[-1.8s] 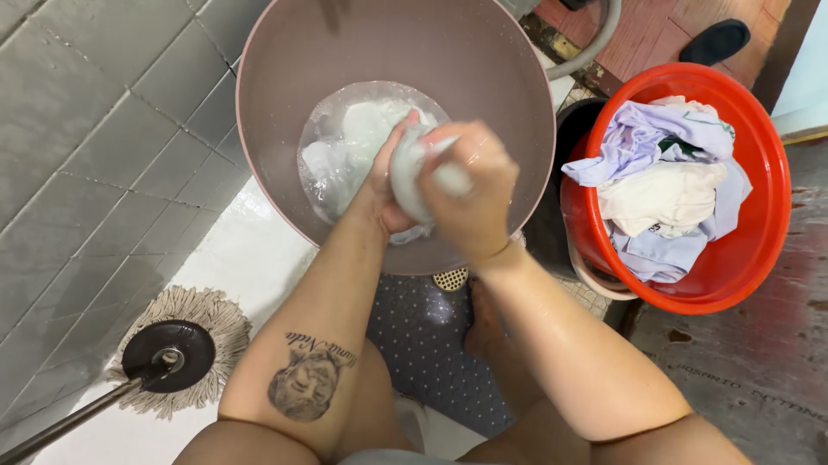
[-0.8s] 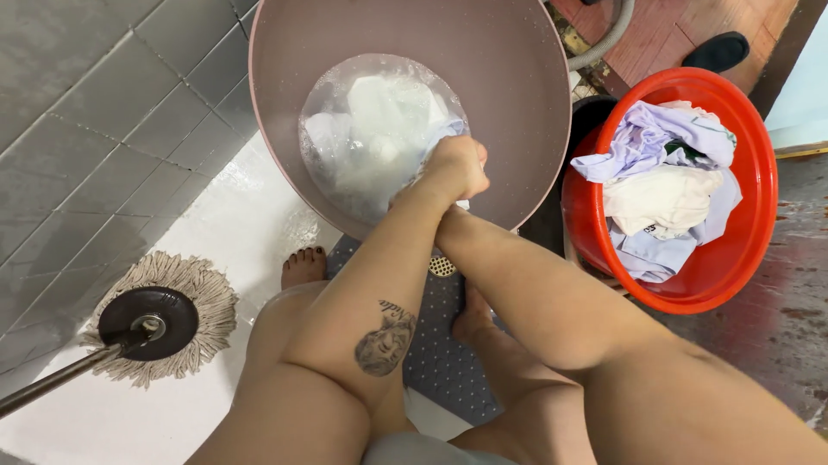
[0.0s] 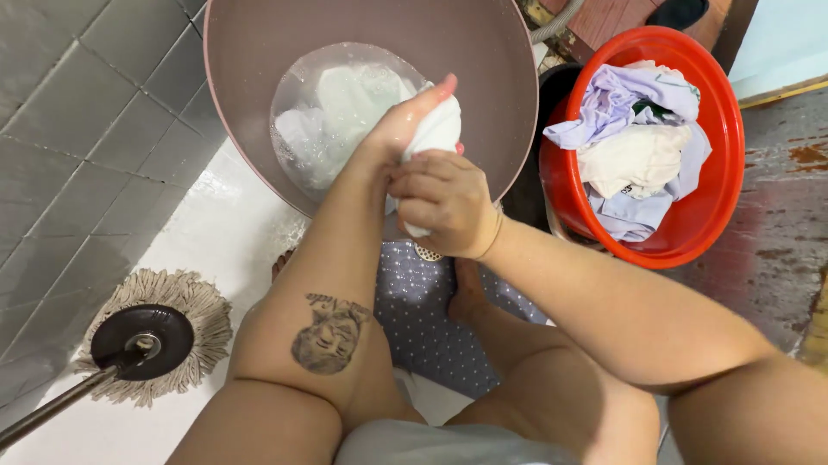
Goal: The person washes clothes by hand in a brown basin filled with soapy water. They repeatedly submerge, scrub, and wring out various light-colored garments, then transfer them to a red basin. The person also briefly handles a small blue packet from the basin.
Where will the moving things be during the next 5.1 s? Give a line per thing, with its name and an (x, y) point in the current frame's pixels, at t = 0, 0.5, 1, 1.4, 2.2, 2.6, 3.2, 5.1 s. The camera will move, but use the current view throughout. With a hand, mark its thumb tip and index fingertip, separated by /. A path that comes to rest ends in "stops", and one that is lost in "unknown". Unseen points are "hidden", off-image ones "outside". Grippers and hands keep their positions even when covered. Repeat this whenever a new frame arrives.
small white garment: (435, 139) (446, 153) (642, 178) (629, 223) stops
pale blue garment: (428, 191) (428, 191) (428, 191) (428, 191) (426, 155) (407, 166) (397, 173) (495, 25)
left hand: (454, 83)/(457, 124) (467, 101)/(466, 116) (517, 121)/(524, 132) (475, 129)/(467, 122) (353, 137)/(343, 116) (353, 141)/(328, 107) (356, 147)/(338, 125) (378, 87)/(368, 41)
right hand: (403, 221)/(409, 215) (419, 223)/(412, 209) (700, 225)/(666, 191) (529, 175)/(526, 164) (380, 159)/(405, 137) (319, 199)/(319, 189) (334, 192)/(340, 192) outside

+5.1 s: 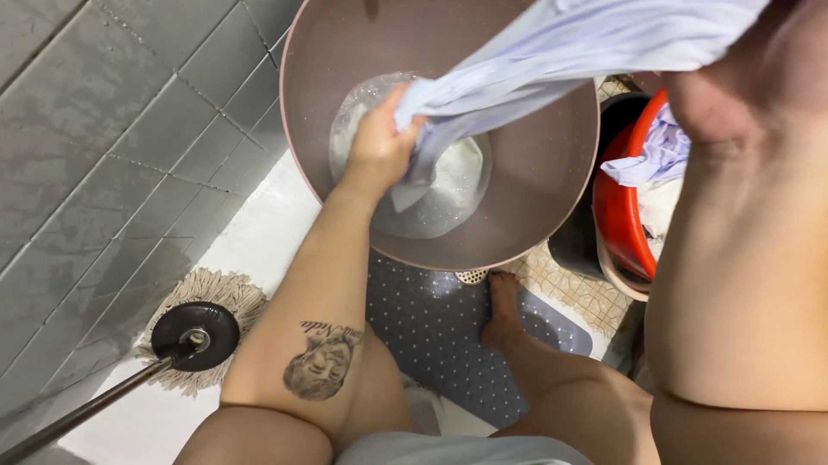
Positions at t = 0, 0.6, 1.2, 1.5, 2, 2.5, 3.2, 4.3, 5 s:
pale blue garment: (543, 65) (414, 139) (382, 138) (396, 149) (399, 151) (587, 76) (472, 58) (442, 103) (473, 127)
left hand: (422, 116)/(416, 73) (384, 152)/(372, 121) (391, 161)/(372, 141) (395, 164)/(377, 144) (408, 166)/(388, 137) (446, 134)/(430, 102) (366, 65)/(443, 47) (406, 60)/(433, 47) (445, 81)/(468, 82)
right hand: outside (458, 132)/(460, 113) (430, 185)/(441, 187) (406, 184)/(417, 183) (423, 162)/(431, 170) unknown

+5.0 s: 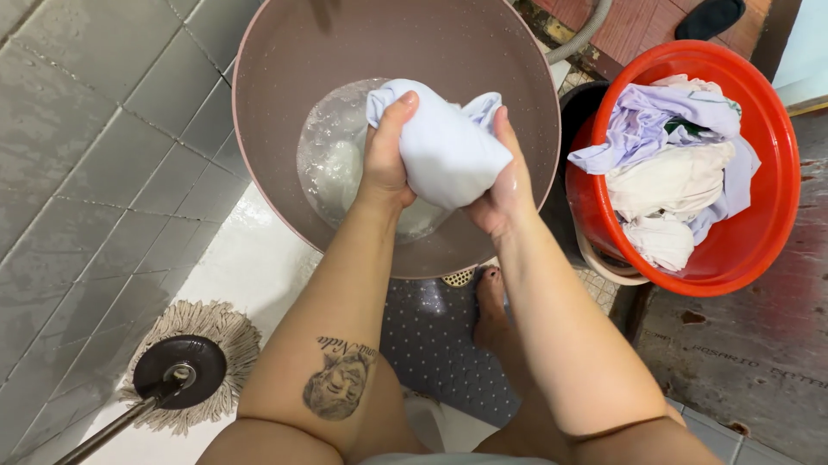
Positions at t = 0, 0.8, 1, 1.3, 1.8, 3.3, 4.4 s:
pale blue garment: (442, 145) (402, 157) (396, 174) (387, 184) (436, 172) (665, 230) (665, 230)
white ribbed garment: hidden hidden (383, 127) (383, 127) (383, 127) (383, 127) (400, 179)
left hand: (408, 102)/(432, 99) (395, 117)/(424, 132) (401, 131)/(411, 146) (409, 162)/(410, 162) (440, 178)/(435, 159) (398, 217)/(393, 216) (416, 139)/(405, 149)
right hand: (501, 115)/(453, 117) (384, 214)/(406, 196) (377, 242)/(380, 231) (377, 257)/(371, 251) (386, 255)/(381, 246) (493, 174)/(505, 146) (479, 169)/(484, 160)

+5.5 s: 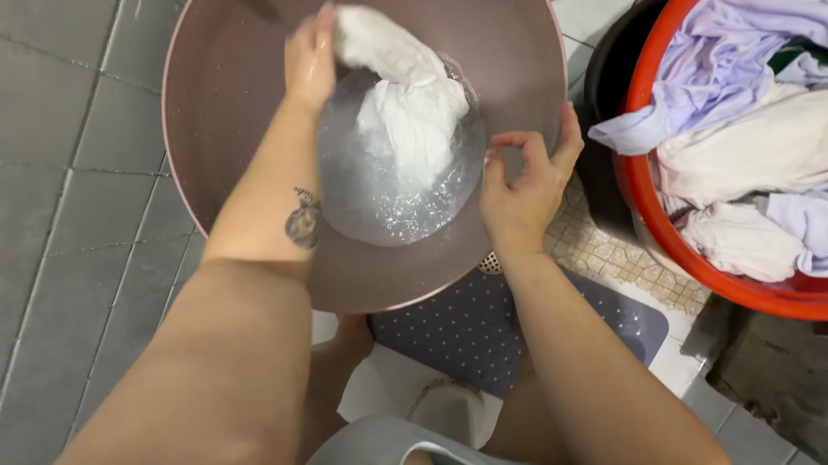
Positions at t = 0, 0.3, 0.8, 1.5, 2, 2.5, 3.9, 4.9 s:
white ribbed garment: (408, 97) (385, 137) (398, 134) (378, 164) (396, 171) (441, 145) (402, 154) (400, 179)
left hand: (335, 29)/(329, 41) (401, 204)/(388, 192) (413, 158)/(408, 147) (394, 141)/(383, 140) (420, 221)/(419, 215) (429, 167)/(415, 154) (321, 152)/(377, 109) (325, 152)/(387, 135)
right hand: (491, 153)/(497, 145) (482, 149)/(489, 141) (476, 147)/(483, 140) (481, 149)/(488, 143) (480, 142)/(486, 131) (433, 196)/(423, 151) (467, 124)/(430, 114) (447, 129)/(432, 128)

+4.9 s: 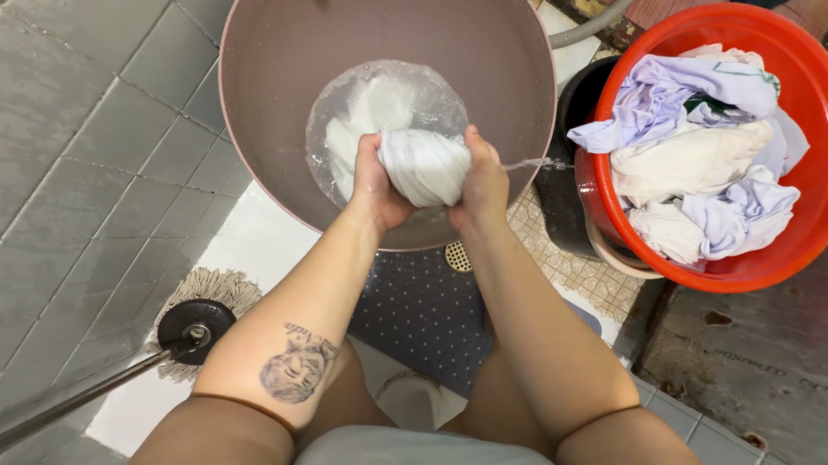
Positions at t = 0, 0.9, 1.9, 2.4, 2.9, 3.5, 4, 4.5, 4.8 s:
white ribbed garment: (424, 165) (438, 173) (419, 170) (765, 126) outside outside outside outside outside
lavender shirt with green trim: (666, 99) (666, 99) (666, 99) (666, 99) (666, 99) (697, 128) (703, 114) (689, 126) (689, 126)
left hand: (379, 127)/(427, 125) (433, 126)/(470, 139) (437, 128)/(436, 162) (549, 161)/(556, 149) (552, 206)/(540, 169) (539, 209)/(537, 180) (539, 211)/(538, 180) (536, 213)/(535, 183) (532, 212)/(532, 182)
right hand: (479, 127)/(458, 128) (430, 169)/(444, 175) (379, 249)/(372, 233) outside/(807, 148) (665, 172)/(686, 154) (696, 167)/(710, 155) (697, 124)/(764, 95) (783, 184)/outside (755, 195)/(761, 203)

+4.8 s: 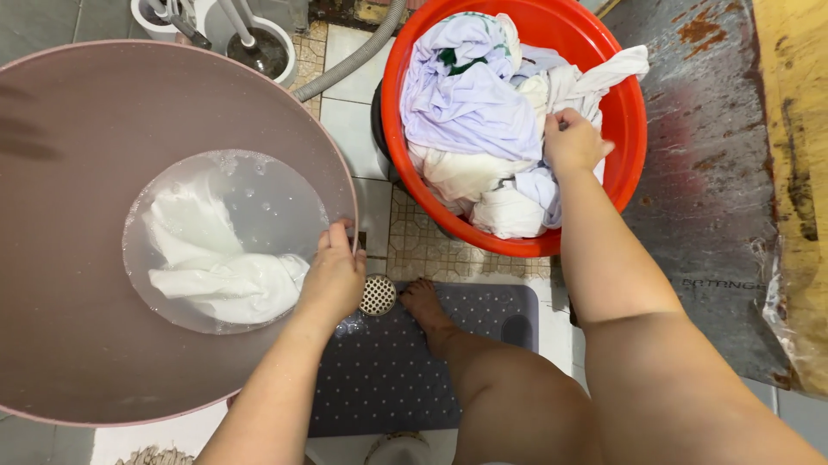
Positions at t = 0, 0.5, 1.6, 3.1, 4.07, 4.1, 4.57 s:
white ribbed garment: (582, 88) (555, 89) stops
off-white garment: (217, 262) (217, 262) (217, 262) (192, 256) (214, 222) (217, 225) (220, 264)
left hand: (360, 253)/(345, 223) (352, 251)/(337, 223) (317, 279)/(312, 257) (268, 288)/(261, 282) (248, 259)/(228, 250) (249, 265)/(232, 254) (216, 290)/(207, 287)
right hand: (547, 118)/(557, 121) (530, 104)/(543, 94) (361, 218)/(385, 159) (266, 247)/(268, 241) (261, 247)/(263, 239) stops

